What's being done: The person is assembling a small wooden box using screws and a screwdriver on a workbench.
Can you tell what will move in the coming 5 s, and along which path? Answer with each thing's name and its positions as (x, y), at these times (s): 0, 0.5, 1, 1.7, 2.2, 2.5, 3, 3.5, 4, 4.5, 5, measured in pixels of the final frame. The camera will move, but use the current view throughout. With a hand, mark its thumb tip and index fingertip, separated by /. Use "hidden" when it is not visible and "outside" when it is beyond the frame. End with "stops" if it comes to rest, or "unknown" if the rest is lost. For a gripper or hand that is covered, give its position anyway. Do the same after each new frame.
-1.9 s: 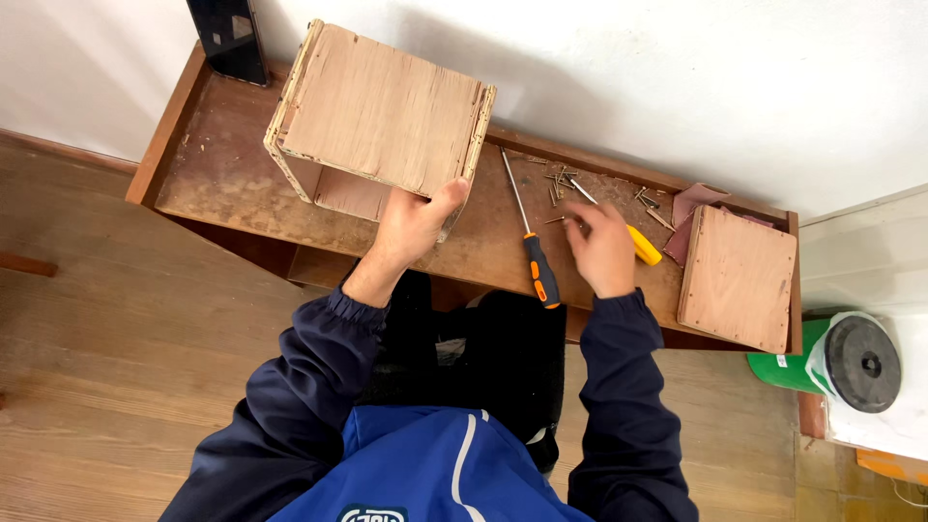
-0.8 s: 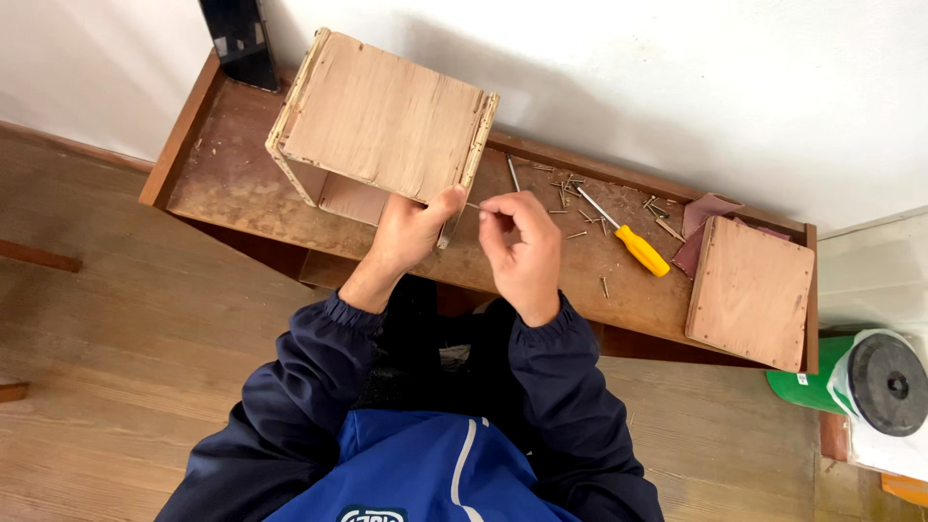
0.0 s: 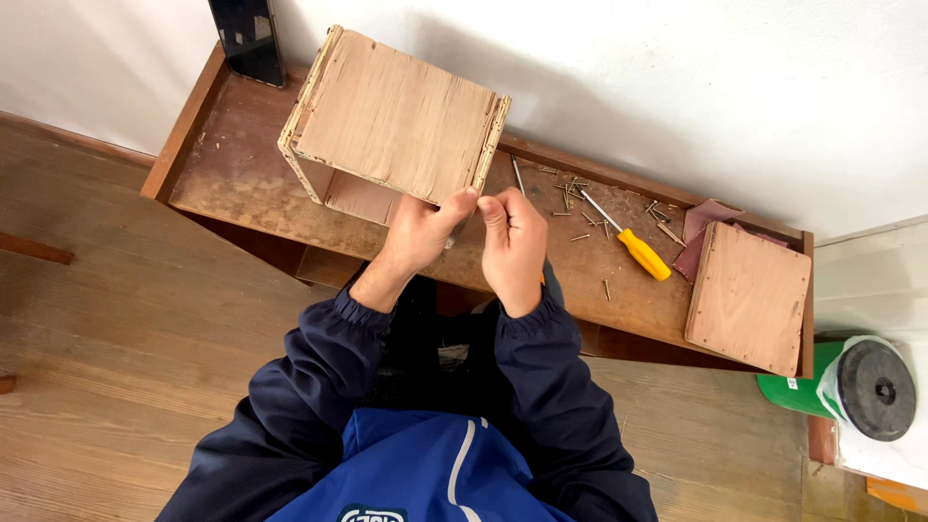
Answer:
small metal screw: (580, 238) (580, 238) (580, 238) (580, 238) (580, 238) (583, 233) (586, 214) (508, 169) (502, 181) stops
left hand: (472, 199)/(454, 159) (470, 200)/(472, 204) (477, 200)/(459, 161) (476, 199)/(457, 151) (476, 196)/(455, 150) (478, 196)/(458, 148) (480, 193)/(460, 149) (471, 202)/(456, 157) (469, 200)/(452, 157) (467, 201)/(447, 158) (464, 206)/(450, 165)
right hand: (488, 196)/(484, 215) (490, 199)/(479, 227) (494, 199)/(482, 216) (528, 276)/(565, 251) (589, 252)/(598, 232) (591, 238)/(591, 235) (591, 226)/(593, 220) (519, 179)/(512, 170) (503, 188)/(497, 182) (504, 183)/(497, 182) (505, 174)/(500, 187)

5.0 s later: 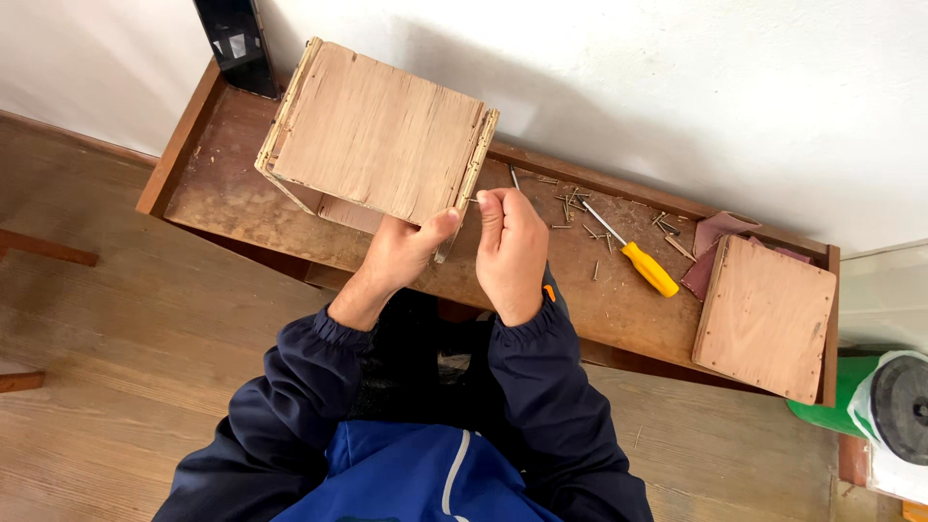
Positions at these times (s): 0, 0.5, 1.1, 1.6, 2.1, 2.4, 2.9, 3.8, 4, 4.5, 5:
black and orange screwdriver: (547, 283) (547, 283) (549, 262) (600, 265) (598, 263) (601, 260) (607, 252) stops
right hand: (488, 192)/(485, 204) (507, 192)/(485, 207) (563, 293)/(574, 278) (635, 294)/(645, 276) (634, 288)/(642, 271) (638, 287)/(648, 272) (657, 282)/(666, 273) (714, 276)/(707, 267) (735, 273)/(694, 259) (753, 286)/(729, 263) (724, 274)/(706, 266)

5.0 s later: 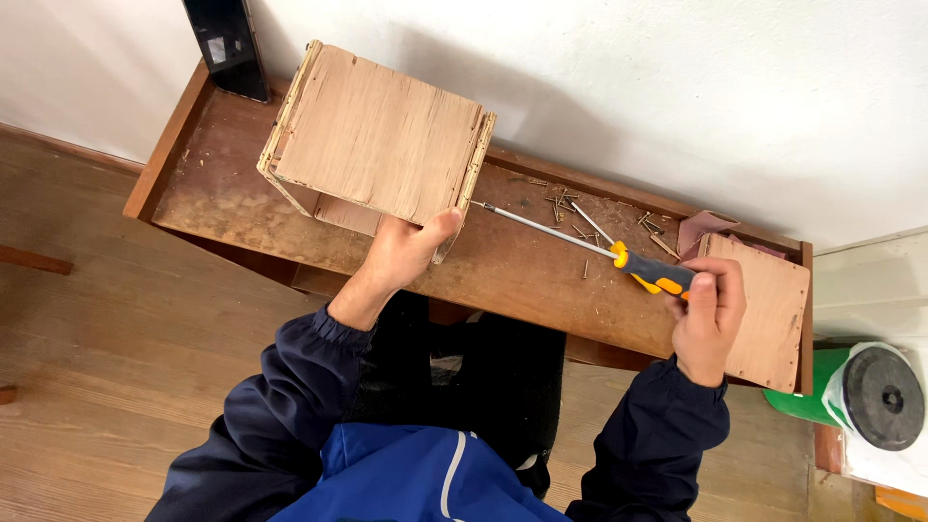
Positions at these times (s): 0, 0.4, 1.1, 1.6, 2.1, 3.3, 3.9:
right hand: (711, 271)/(693, 264) (693, 288)/(718, 272) (702, 280)/(716, 266) (697, 278)/(711, 268) (710, 268)/(692, 261) (716, 267)/(692, 261) (689, 272)/(706, 261)

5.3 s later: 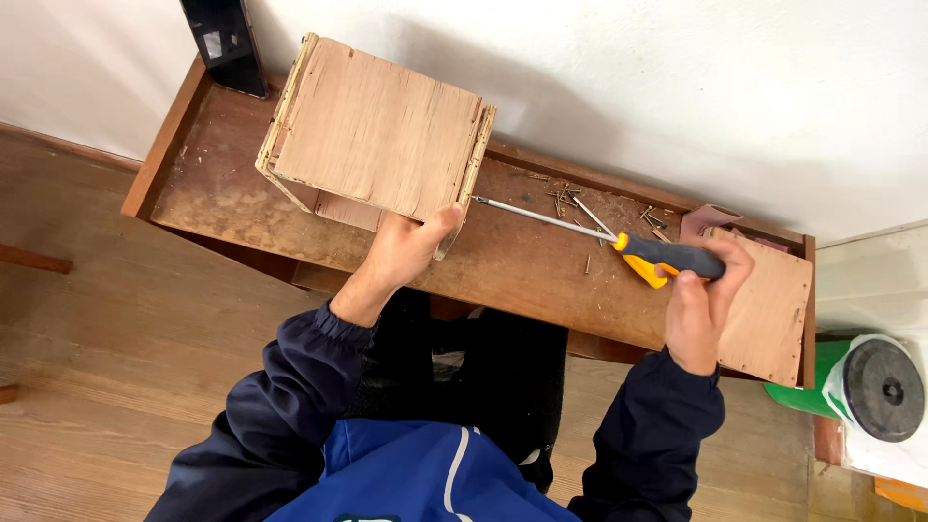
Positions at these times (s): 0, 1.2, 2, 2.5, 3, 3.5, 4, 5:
right hand: (693, 267)/(716, 246) (678, 273)/(701, 252) (713, 255)/(687, 254) (704, 254)/(673, 257) (698, 254)/(670, 259) (686, 258)/(667, 251) (678, 269)/(678, 253) (656, 275)/(687, 253)

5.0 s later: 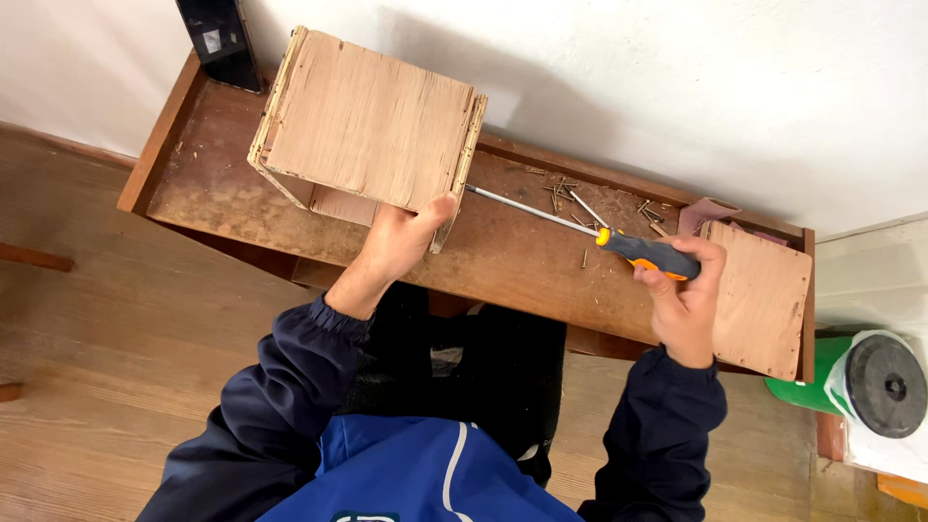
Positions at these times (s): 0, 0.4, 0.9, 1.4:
right hand: (652, 268)/(683, 245) (667, 252)/(668, 242) (646, 254)/(677, 233) (660, 245)/(664, 236)

